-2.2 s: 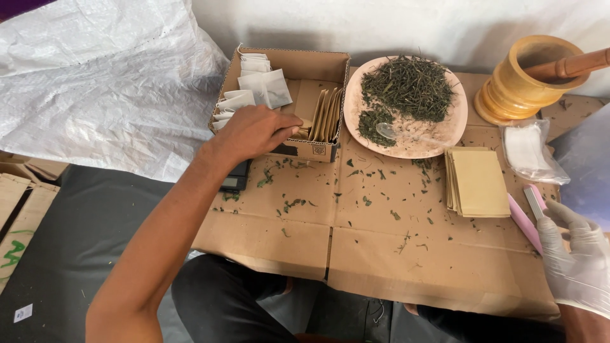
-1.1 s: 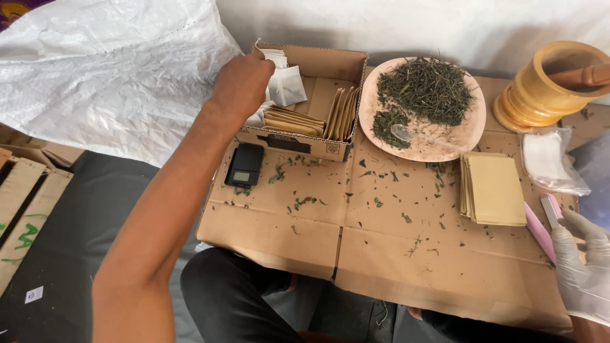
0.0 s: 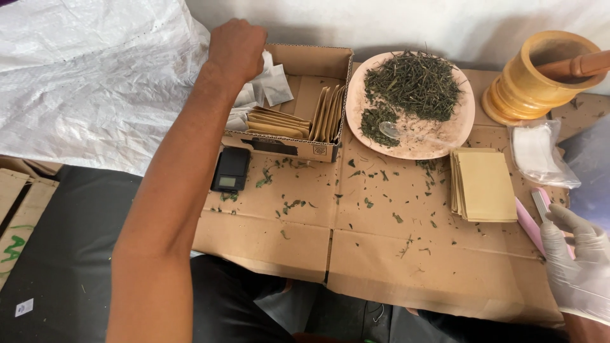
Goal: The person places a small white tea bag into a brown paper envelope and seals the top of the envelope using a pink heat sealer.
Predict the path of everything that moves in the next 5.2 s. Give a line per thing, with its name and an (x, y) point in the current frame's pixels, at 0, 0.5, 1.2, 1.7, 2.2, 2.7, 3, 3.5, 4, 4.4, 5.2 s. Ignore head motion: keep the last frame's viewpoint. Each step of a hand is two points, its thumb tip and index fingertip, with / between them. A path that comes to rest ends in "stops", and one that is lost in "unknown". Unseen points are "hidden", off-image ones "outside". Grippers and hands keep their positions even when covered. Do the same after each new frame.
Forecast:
small white tea bag: (264, 66) (360, 124) (410, 191) (392, 200) (410, 202) (395, 214) (399, 217) (380, 198) (379, 200) (385, 205) (383, 207)
pink heat sealer: (535, 222) (535, 222) (535, 222) (535, 222) (535, 222) (535, 222) (535, 222) (551, 229) (602, 240) (447, 216) (407, 193)
left hand: (246, 55)/(251, 55) (352, 101)/(371, 73) (390, 178)/(396, 148) (385, 195)/(386, 191) (359, 186)/(362, 194) (394, 221)/(390, 179) (389, 223)/(387, 171) (373, 204)/(371, 153) (372, 209)/(374, 160) (376, 213)/(377, 169) (377, 207)/(380, 170)
right hand: (553, 227)/(552, 211) (509, 209)/(523, 177) (413, 176)/(417, 172) (397, 186)/(402, 178) (415, 176)/(415, 176) (401, 185)/(402, 183) (430, 198)/(432, 182) (527, 241)/(541, 210) (590, 258)/(600, 232) (436, 240)/(432, 198) (400, 213)/(397, 196)

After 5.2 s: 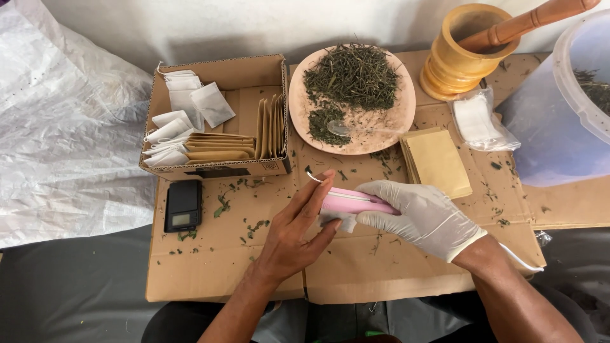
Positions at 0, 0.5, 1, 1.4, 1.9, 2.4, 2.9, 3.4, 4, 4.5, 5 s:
small white tea bag: (340, 218) (341, 226) hidden hidden hidden hidden (316, 209) (324, 206) stops
pink heat sealer: (357, 203) (355, 209) (346, 216) (340, 212) (336, 210) (336, 209) (337, 201) (344, 194) stops
left hand: (337, 216)/(328, 182) (339, 227)/(326, 178) (333, 231)/(330, 198) (327, 226)/(326, 199) (325, 223)/(323, 198) (325, 221)/(322, 196) (324, 213)/(318, 179) (323, 201)/(307, 181) (327, 203)/(327, 201) (323, 199)/(325, 197) (322, 198)/(327, 194)
right hand: (361, 216)/(357, 197) (360, 226)/(357, 199) (355, 225)/(348, 204) (348, 219)/(344, 199) (349, 216)/(342, 195) (344, 220)/(340, 197) (341, 216)/(342, 190) (350, 209)/(351, 183) stops

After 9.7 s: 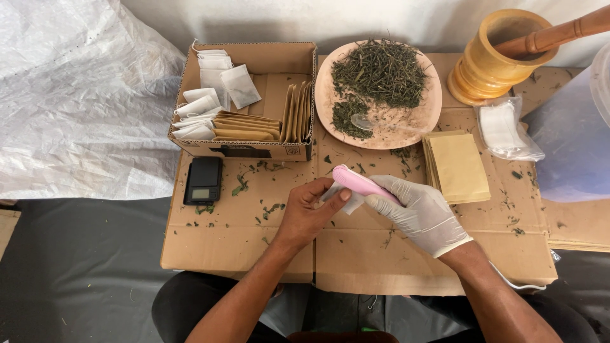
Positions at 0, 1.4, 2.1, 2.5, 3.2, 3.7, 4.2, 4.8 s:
small white tea bag: (346, 196) (334, 180) (322, 177) (321, 177) (321, 177) (333, 187) (360, 220) (348, 215)
pink heat sealer: (366, 186) (532, 172) (515, 195) (520, 197) (525, 206) (529, 214) stops
brown paper envelope: (458, 168) (458, 168) (458, 168) (458, 168) (458, 168) (477, 161) (385, 205) (363, 198)
left hand: (348, 192)/(348, 192) (325, 179)/(330, 176) (317, 174)/(321, 168) (314, 174)/(319, 169) (313, 174)/(317, 168) (323, 184)/(330, 180) (356, 217)/(361, 214) (347, 210)/(358, 203)
right hand: (365, 199)/(365, 180) (518, 193)/(534, 150) (500, 205)/(511, 188) (504, 202)/(520, 199) (466, 175)/(488, 166) (496, 158)/(504, 152) (384, 184)/(382, 174) (348, 213)/(337, 160)

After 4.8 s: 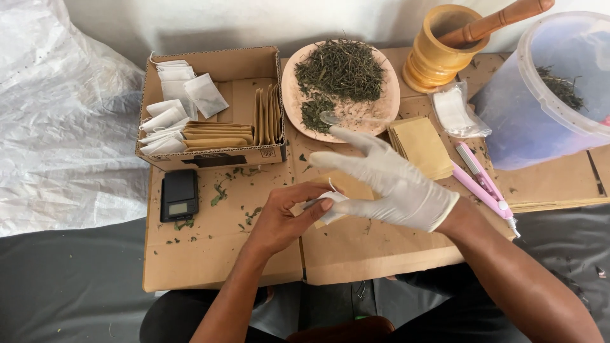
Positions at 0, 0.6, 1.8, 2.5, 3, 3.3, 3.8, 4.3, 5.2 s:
small white tea bag: (331, 207) (327, 199) (362, 184) (372, 201) (373, 200) (378, 204) hidden hidden (405, 156)
brown paper envelope: (343, 189) (335, 175) (333, 161) (359, 186) (360, 182) (363, 194) (365, 181) (366, 190) (346, 173)
left hand: (330, 202)/(339, 195) (321, 192)/(327, 189) (315, 170)/(320, 159) (355, 159)/(349, 165) (360, 159)/(353, 166) (369, 171)/(360, 175) (359, 201)/(388, 137) (362, 203)/(393, 154) (371, 195)/(340, 151)
right hand: (332, 204)/(314, 156) (337, 190)/(327, 183) (353, 169)/(363, 167) (359, 173)/(365, 180) (363, 172)/(362, 177) (364, 190)/(364, 180) (375, 184)/(378, 181) (367, 192)/(378, 201) (412, 152)/(410, 146)

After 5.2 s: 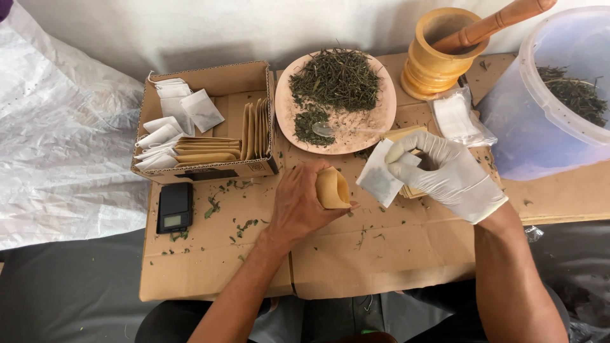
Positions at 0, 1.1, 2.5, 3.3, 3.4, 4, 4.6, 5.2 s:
small white tea bag: (386, 173) (349, 165) (347, 173) hidden hidden hidden hidden hidden
brown paper envelope: (333, 189) (336, 175) (335, 171) (352, 157) (349, 162) (342, 175) (355, 176) (347, 174)
left hand: (358, 211)/(326, 167) (363, 189)/(326, 151) (349, 171)/(335, 152) (319, 161)/(324, 135) (315, 159)/(330, 141) (309, 163)/(325, 151) (341, 183)/(347, 178) (330, 184)/(334, 173)
right hand: (393, 170)/(391, 163) (353, 168)/(348, 145) (335, 185)/(334, 173) (374, 163)/(369, 151) (369, 164)/(364, 152) (351, 190)/(338, 169) (367, 188)/(355, 177) (358, 187)/(348, 172)

